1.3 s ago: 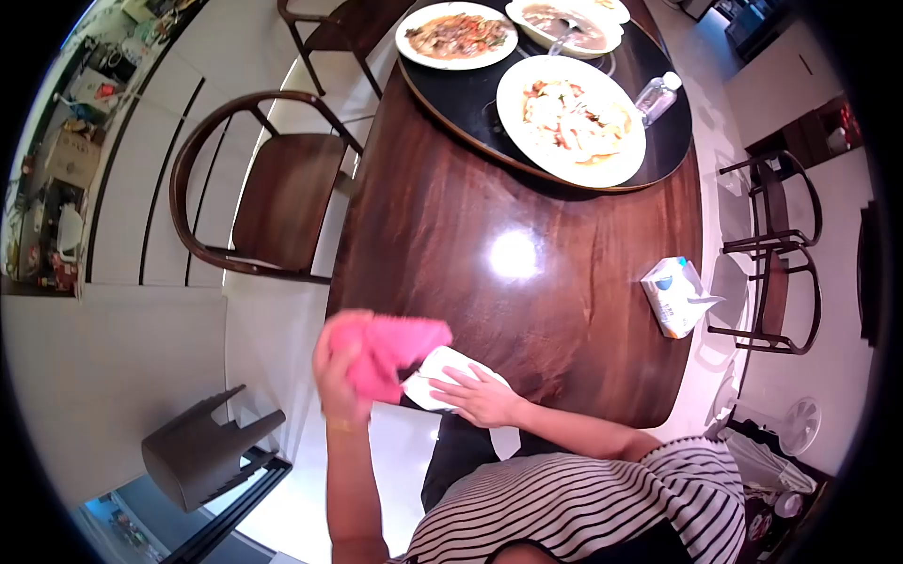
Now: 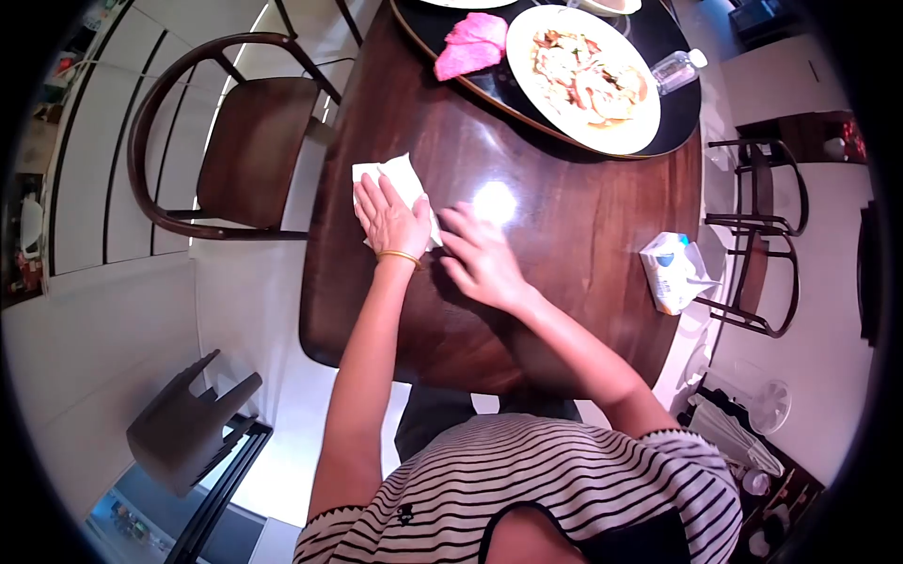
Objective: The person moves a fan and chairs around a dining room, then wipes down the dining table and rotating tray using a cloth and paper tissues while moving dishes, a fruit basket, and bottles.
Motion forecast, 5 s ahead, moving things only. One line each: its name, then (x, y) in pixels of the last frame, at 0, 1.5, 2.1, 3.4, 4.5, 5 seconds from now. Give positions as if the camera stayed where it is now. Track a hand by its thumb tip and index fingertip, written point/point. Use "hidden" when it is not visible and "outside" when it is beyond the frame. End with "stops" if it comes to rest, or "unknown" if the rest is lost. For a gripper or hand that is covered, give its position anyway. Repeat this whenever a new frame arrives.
white paper tissue wad: (395, 200) (382, 297) (584, 381) (489, 355) (635, 235) (657, 263)
soft pack of tissues: (674, 272) (711, 251) (682, 240) (709, 233) (631, 182) (610, 247)
left hand: (414, 198)/(374, 176) (404, 311)/(389, 284) (580, 389)/(592, 369) (504, 353)/(476, 358) (658, 249)/(647, 229) (674, 299)/(666, 285)
right hand: (456, 262)/(448, 233) (726, 262)/(719, 253) (701, 246)/(691, 237) (727, 233)/(717, 231) (666, 185)/(668, 175) (657, 239)/(652, 224)

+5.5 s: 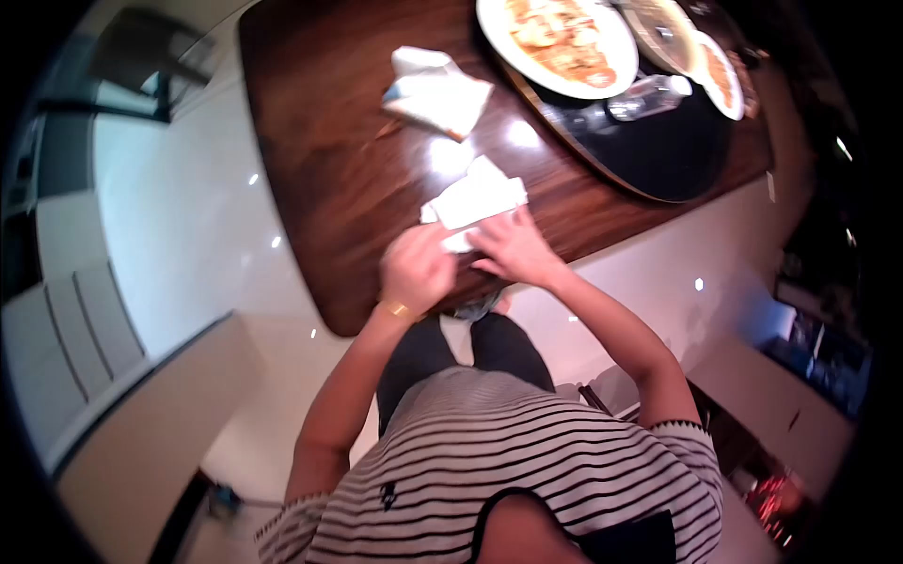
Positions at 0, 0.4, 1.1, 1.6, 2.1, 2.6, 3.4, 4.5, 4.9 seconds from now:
white paper tissue wad: (474, 202) (472, 189) (425, 218) (370, 209) (403, 268) (562, 199) (456, 140) (624, 211) (493, 257)
left hand: (444, 246)/(450, 230) (508, 237)/(517, 218) (405, 205)/(414, 201) (390, 203)/(379, 172) (439, 278)/(438, 249) (596, 220)/(596, 186) (486, 144)/(471, 112) (632, 237)/(644, 221) (494, 291)/(520, 266)
right hand: (485, 260)/(479, 237) (494, 209)/(489, 185) (548, 283)/(543, 276) (533, 298)/(528, 292) (547, 320)/(541, 316) (560, 331)/(554, 328) (572, 324)/(568, 319) (562, 370)/(559, 366) (559, 352)/(557, 347)

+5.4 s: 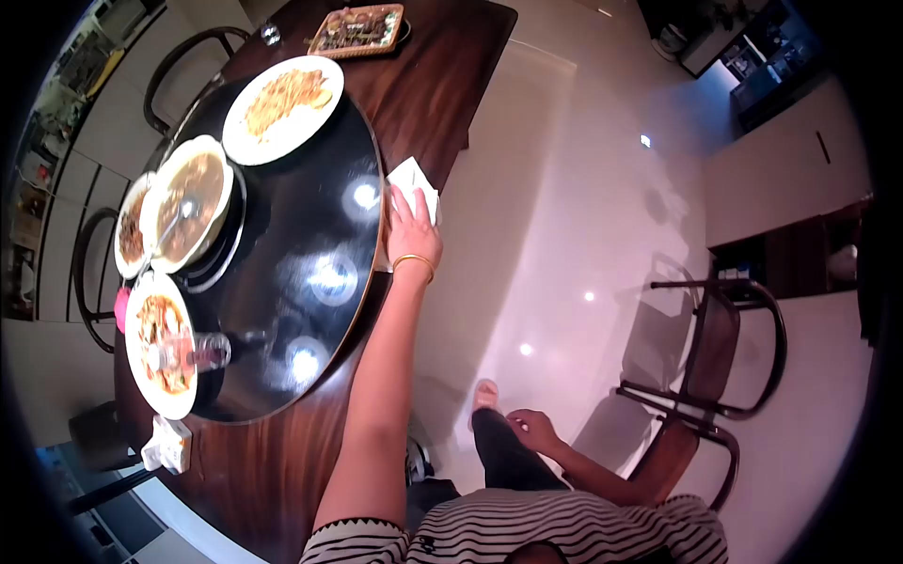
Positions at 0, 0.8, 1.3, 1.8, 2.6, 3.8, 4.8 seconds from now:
white paper tissue wad: (412, 197) (484, 44) outside outside outside (413, 151) (422, 139)
dark round liquor bottle: outside outside outside outside outside outside (213, 78)
left hand: (429, 224)/(411, 189) (506, 52)/(500, 34) outside outside outside (388, 142)/(381, 165) (410, 125)/(395, 143)
right hand: (511, 425)/(507, 420) (549, 154)/(545, 152) (531, 6)/(529, 7) outside outside/(323, 2) outside (230, 87)/(225, 84)

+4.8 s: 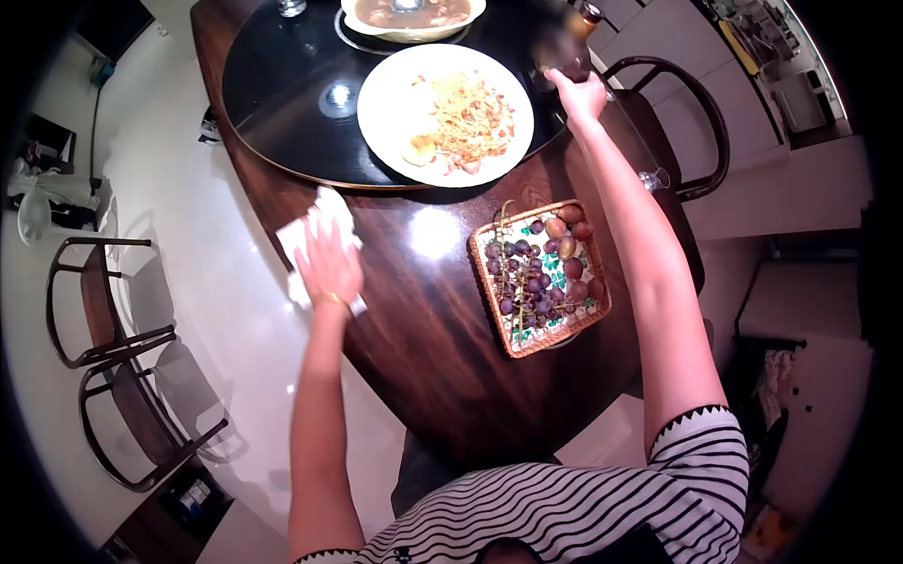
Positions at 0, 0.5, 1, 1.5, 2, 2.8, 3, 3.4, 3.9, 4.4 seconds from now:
white paper tissue wad: (320, 250) (393, 222) (395, 220) (396, 218) (387, 200) (502, 279) (531, 400) (350, 224) (522, 150) (492, 378)
dark round liquor bottle: (564, 49) (552, 72) stops
square wicker fruit basket: (540, 276) (540, 276) (541, 275) (536, 285) (545, 284) (664, 317) (664, 318) (664, 317) (659, 314) (683, 300)
left hand: (353, 251)/(336, 221) (433, 208)/(417, 207) (436, 207)/(417, 189) (435, 207)/(416, 203) (428, 186)/(415, 170) (526, 327)/(516, 308) (537, 415)/(551, 390) (402, 194)/(370, 180) (563, 160)/(538, 140) (502, 401)/(507, 368)
right hand: (547, 72)/(569, 75) (602, 250)/(605, 243) (586, 325)/(582, 297) (569, 346)/(573, 310) (574, 345)/(581, 311) (669, 384)/(680, 354) (669, 385)/(680, 354) (671, 385)/(680, 354) (666, 387)/(673, 360) (683, 377)/(692, 349)

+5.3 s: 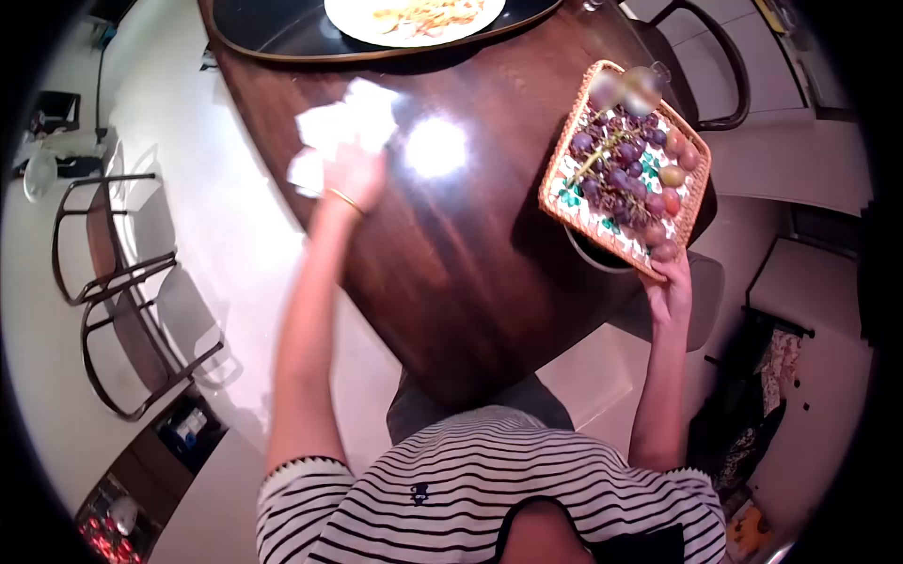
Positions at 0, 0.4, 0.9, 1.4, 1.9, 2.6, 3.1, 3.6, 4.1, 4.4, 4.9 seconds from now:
white paper tissue wad: (341, 135) (398, 251) (438, 304) (490, 361) (496, 361) (508, 367) (596, 144) (595, 148) (614, 169) (593, 55) outside
square wicker fruit basket: (626, 169) (533, 161) (513, 160) (498, 150) (486, 137) (487, 169) stops
small glass pitcher: (580, 65) (580, 65) (580, 65) (580, 65) (580, 65) (580, 65) (640, 106) (594, 92) (577, 82) stops
small shot glass: (619, 8) (619, 8) (619, 8) (619, 8) (619, 8) (619, 8) (619, 8) (619, 8) (619, 8) (619, 8) (665, 24)
left hand: (383, 171)/(370, 161) (411, 284)/(413, 258) (465, 334)/(458, 294) (518, 383)/(518, 352) (529, 381)/(527, 349) (542, 381)/(538, 343) (629, 147)/(604, 117) (631, 154)/(600, 126) (649, 180)/(622, 154) (620, 52)/(585, 37) outside
right hand: (656, 262)/(665, 226) (577, 241)/(581, 202) (547, 230)/(552, 197) (542, 224)/(547, 194) (565, 188)/(549, 139) (593, 201)/(588, 160) (667, 92)/(681, 78) (622, 80)/(625, 53) (616, 74)/(617, 43) (624, 19)/(640, 1) (665, 20)/(670, 12)

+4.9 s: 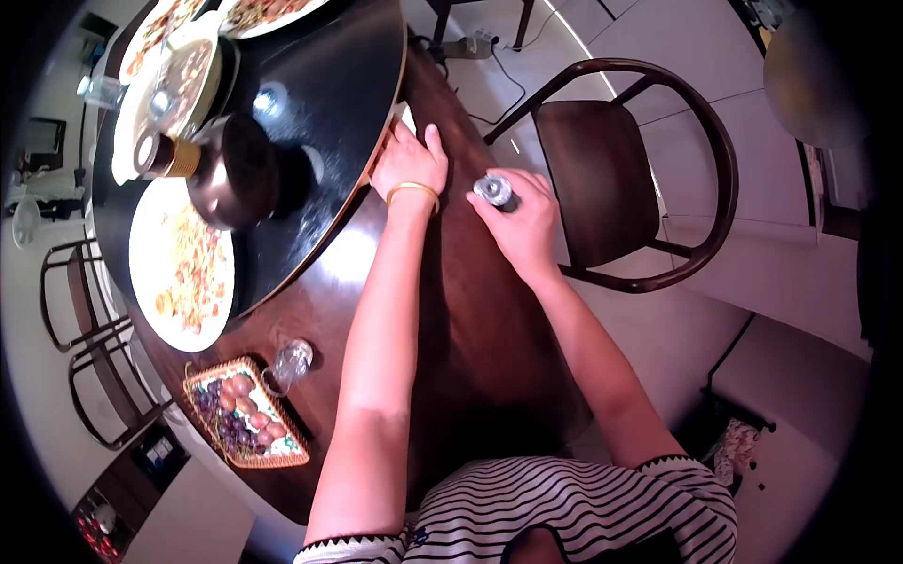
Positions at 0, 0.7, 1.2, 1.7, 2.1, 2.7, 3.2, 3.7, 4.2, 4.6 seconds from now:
white paper tissue wad: (398, 138) (462, 182) (470, 467) (342, 310) (421, 345) (369, 363) (504, 387) (374, 391) (525, 367) (427, 345)
small shot glass: (492, 190) (625, 281) (618, 411) (580, 402) (573, 385) (564, 398) (578, 352) (573, 388) (565, 321) (491, 294)
left hand: (431, 126)/(384, 111) (518, 213)/(495, 165) (483, 491)/(491, 467) (395, 298)/(347, 274) (471, 375)/(446, 327) (414, 374)/(384, 342) (530, 431)/(528, 387) (413, 406)/(387, 375) (554, 408)/(556, 364) (445, 382)/(434, 349)
right hand: (477, 197)/(494, 176) (610, 285)/(630, 270) (602, 408)/(621, 400) (566, 406)/(584, 391) (557, 389)/(576, 375) (551, 402)/(568, 389) (561, 360)/(579, 345) (553, 393)/(570, 380) (550, 331)/(568, 315) (472, 308)/(490, 286)

